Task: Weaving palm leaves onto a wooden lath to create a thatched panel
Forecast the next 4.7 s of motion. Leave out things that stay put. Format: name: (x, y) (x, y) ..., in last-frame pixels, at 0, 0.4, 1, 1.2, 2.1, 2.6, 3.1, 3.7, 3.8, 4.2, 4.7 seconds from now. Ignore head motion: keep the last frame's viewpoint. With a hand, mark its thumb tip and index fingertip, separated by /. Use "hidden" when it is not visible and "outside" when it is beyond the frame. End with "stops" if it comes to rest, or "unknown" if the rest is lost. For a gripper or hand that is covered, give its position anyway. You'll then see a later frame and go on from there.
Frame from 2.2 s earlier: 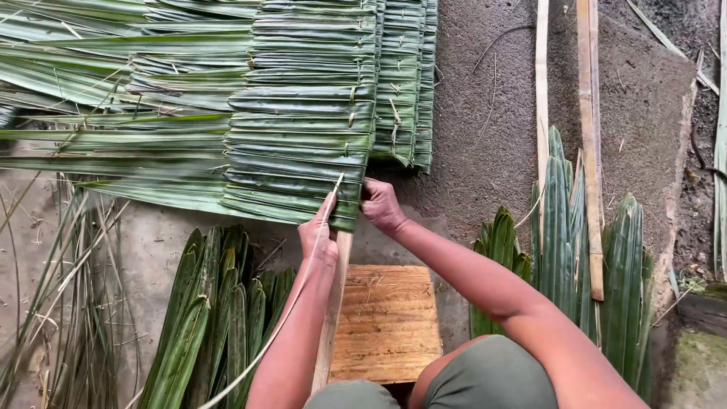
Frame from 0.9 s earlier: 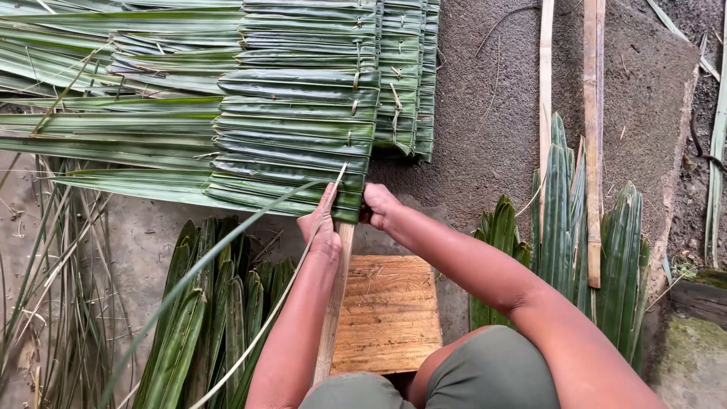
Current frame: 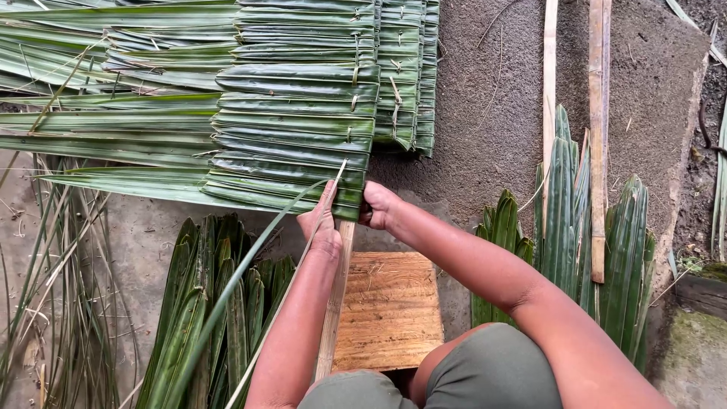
thin stitching strip: (270, 324) (269, 325) (284, 319) (286, 322) (282, 262) (280, 222) (443, 102) (340, 206) (335, 182) (294, 242) (286, 223)
thatched leaf panel on wooden lath: (295, 105) (293, 105) (287, 108) (282, 114) (295, 101) (290, 87) (291, 95) (295, 102) (290, 105) (303, 99) (301, 94)
left hand: (337, 183)/(320, 188) (337, 184)/(323, 190) (329, 186)/(328, 190) (333, 189)/(330, 193) (339, 185)/(337, 189) (326, 178)/(326, 188) (325, 178)/(327, 190) (343, 185)/(341, 191) (346, 187)/(339, 193) stops
right hand: (344, 188)/(351, 195) (349, 186)/(354, 193) (337, 208)/(340, 200) (326, 209)/(330, 204) unknown

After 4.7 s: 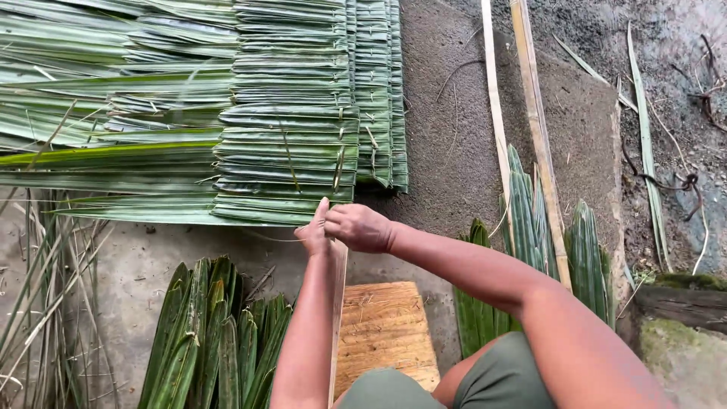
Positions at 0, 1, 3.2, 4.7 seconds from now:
thin stitching strip: (273, 239) (284, 287) outside outside
thatched leaf panel on wooden lath: (290, 119) (295, 118) (252, 178) (252, 178)
broad bright green palm leaf: (173, 375) (173, 375) (173, 375) outside
left hand: (324, 198)/(322, 210) (337, 201)/(318, 204) outside outside
right hand: (326, 234)/(329, 230) (314, 286)/(329, 289) unknown

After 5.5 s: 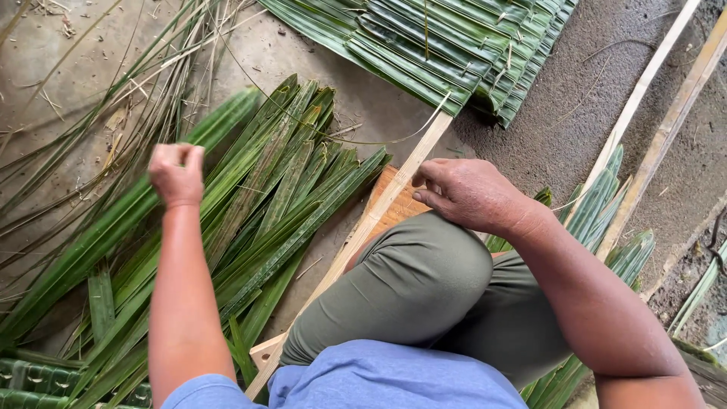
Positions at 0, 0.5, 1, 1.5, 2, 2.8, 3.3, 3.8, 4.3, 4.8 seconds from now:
broad bright green palm leaf: (125, 210) (139, 194) stops
long dark green palm leaf: (273, 250) (273, 250) (256, 242) (252, 214) (268, 223) stops
narrow glossy green palm leaf: hidden hidden hidden hidden hidden (295, 224) (307, 235) (321, 222) (290, 198) (344, 188)
long green palm leaf: hidden hidden hidden (291, 217) (307, 187) (320, 163) (338, 161) (353, 175) (318, 184) (321, 179)
left hand: (202, 149)/(193, 150) (305, 245)/(279, 213) (271, 243)/(265, 221) (253, 208)/(241, 203) (316, 208)/(308, 190) (298, 219)/(295, 211) (307, 228)/(303, 224) (332, 239)/(315, 216) (304, 182)/(298, 176) (323, 153)/(326, 156)
right hand: (421, 195)/(427, 188) (420, 195)/(427, 187) (423, 194)/(430, 186) (423, 196)/(431, 189) (423, 195)/(429, 189) (397, 203)/(398, 202) (345, 180)/(361, 172) (341, 179)/(352, 183) (338, 189)/(345, 183) (344, 184)/(346, 185)

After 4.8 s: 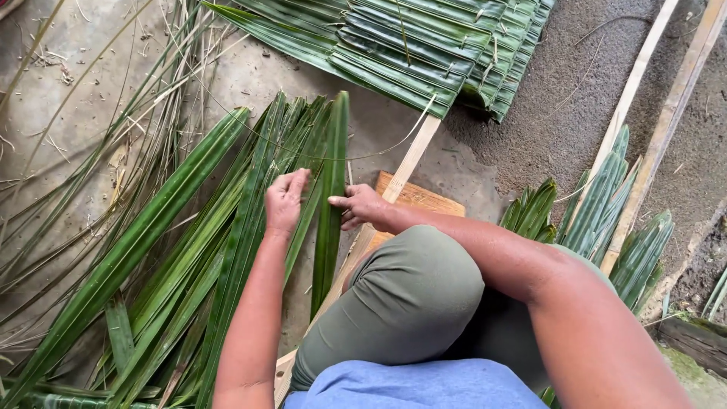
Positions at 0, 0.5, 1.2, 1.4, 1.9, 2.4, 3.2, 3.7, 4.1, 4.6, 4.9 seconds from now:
narrow glossy green palm leaf: (332, 204) (340, 205) (332, 203) (331, 202) (334, 200) (331, 203) (297, 133) (397, 178) (407, 151) stops
long green palm leaf: (307, 199) (305, 197) (301, 238) (303, 245) (296, 214) (305, 217) (280, 136) (390, 195) (399, 169) stops
left hand: (305, 174)/(309, 176) (298, 200)/(287, 185) (301, 206)/(305, 214) (320, 225)/(324, 215) (310, 199)/(297, 201) (323, 217)/(312, 203) (280, 77)/(254, 74) (349, 175)/(344, 175) (394, 151)/(383, 152) (394, 143)/(385, 144) (400, 144)/(388, 143)
right hand: (330, 201)/(333, 202) (337, 204)/(343, 203) (330, 199)/(332, 200) (331, 196)/(331, 198) (333, 193)/(335, 196) (330, 189)/(335, 194) (325, 196)/(322, 190) (448, 207)/(471, 202) (440, 174)/(445, 154) (428, 172)/(431, 160) (431, 174)/(434, 163)

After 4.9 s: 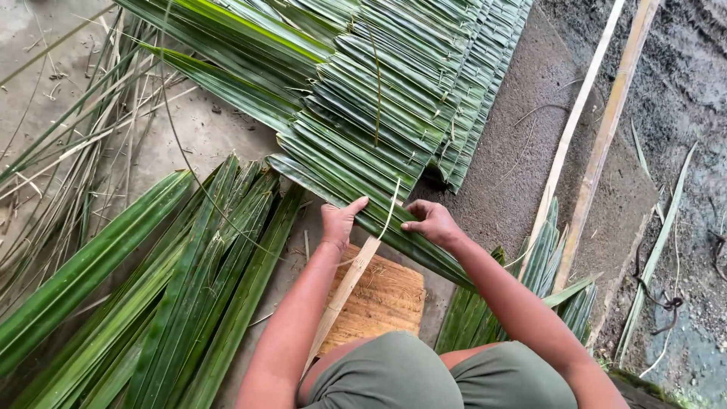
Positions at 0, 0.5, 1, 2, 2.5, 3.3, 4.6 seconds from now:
left hand: (370, 198)/(357, 195) (372, 198)/(359, 195) (373, 196)/(360, 191) (376, 194)/(361, 187) (375, 194)/(360, 190) (333, 172)/(316, 175) (387, 202)/(374, 197)
right hand: (401, 229)/(403, 217) (394, 220)/(399, 214) stops

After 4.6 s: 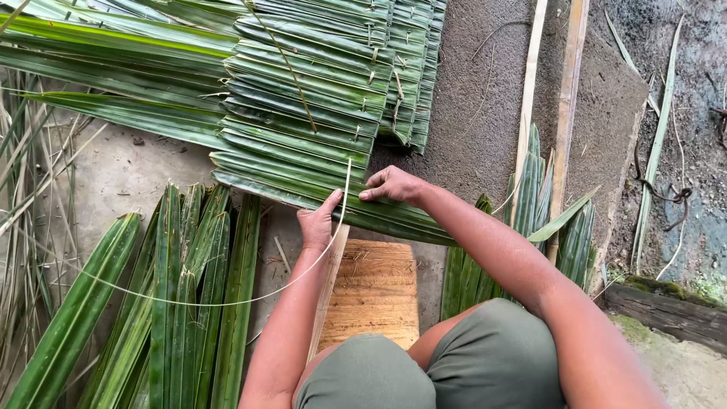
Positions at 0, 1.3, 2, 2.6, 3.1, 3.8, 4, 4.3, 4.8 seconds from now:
right hand: (360, 199)/(362, 195) (357, 197)/(360, 194) (359, 200)/(362, 197) (361, 202)/(367, 200) (363, 200)/(367, 198) (363, 197)/(368, 192) (371, 199)/(367, 189) (366, 216)/(365, 194) (356, 215)/(362, 196)

